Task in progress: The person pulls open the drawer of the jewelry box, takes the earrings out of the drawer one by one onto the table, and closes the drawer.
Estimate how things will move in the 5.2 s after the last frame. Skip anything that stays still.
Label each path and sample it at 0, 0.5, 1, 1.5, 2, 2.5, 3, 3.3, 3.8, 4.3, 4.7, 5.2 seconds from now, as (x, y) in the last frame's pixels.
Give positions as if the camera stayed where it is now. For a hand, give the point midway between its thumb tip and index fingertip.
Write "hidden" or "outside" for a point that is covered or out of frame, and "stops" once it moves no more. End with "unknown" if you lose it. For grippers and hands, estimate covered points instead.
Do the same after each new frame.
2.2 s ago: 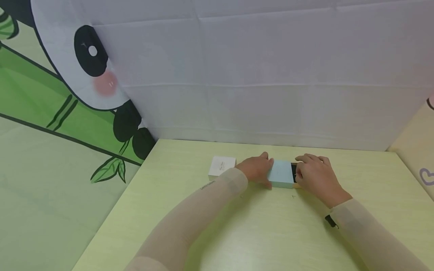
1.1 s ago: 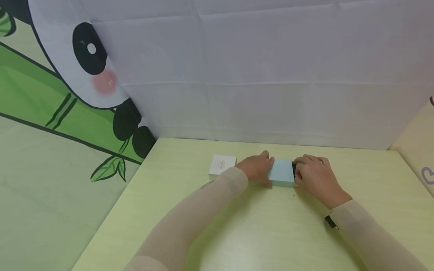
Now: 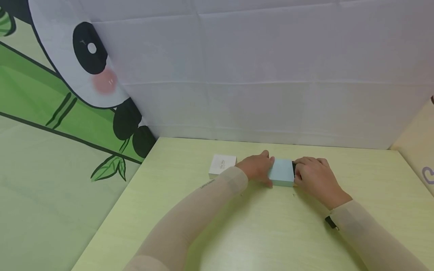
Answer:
right hand: (292, 178) (292, 177) (293, 176) (294, 175) (295, 176) (296, 177) (296, 179) (296, 180) (294, 185) (296, 187) stops

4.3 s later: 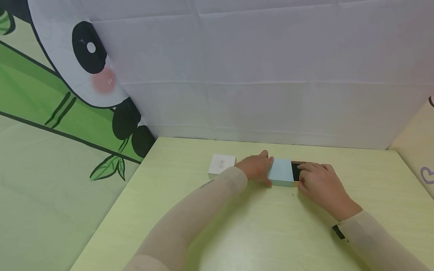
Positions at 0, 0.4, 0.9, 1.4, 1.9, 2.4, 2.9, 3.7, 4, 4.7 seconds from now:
right hand: (296, 184) (296, 185) (297, 186) (298, 188) (299, 194) (299, 196) (299, 194) (296, 193) (299, 189) (305, 183)

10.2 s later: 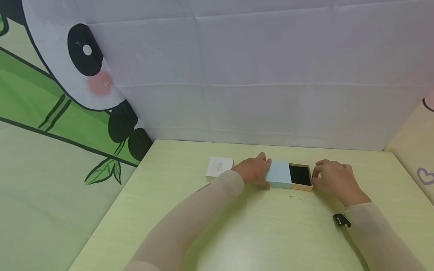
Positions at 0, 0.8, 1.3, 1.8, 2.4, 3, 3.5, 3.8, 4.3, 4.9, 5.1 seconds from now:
right hand: (307, 182) (306, 180) (305, 177) (303, 177) (302, 180) (302, 180) (302, 178) (302, 178) (301, 177) (298, 177) (297, 178)

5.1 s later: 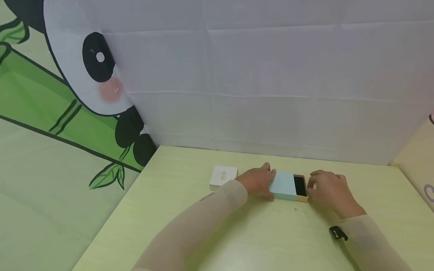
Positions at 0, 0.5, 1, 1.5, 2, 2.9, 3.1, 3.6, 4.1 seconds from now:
right hand: (301, 191) (300, 193) (299, 192) (298, 190) (298, 187) (297, 187) (297, 187) (295, 186) (290, 185)

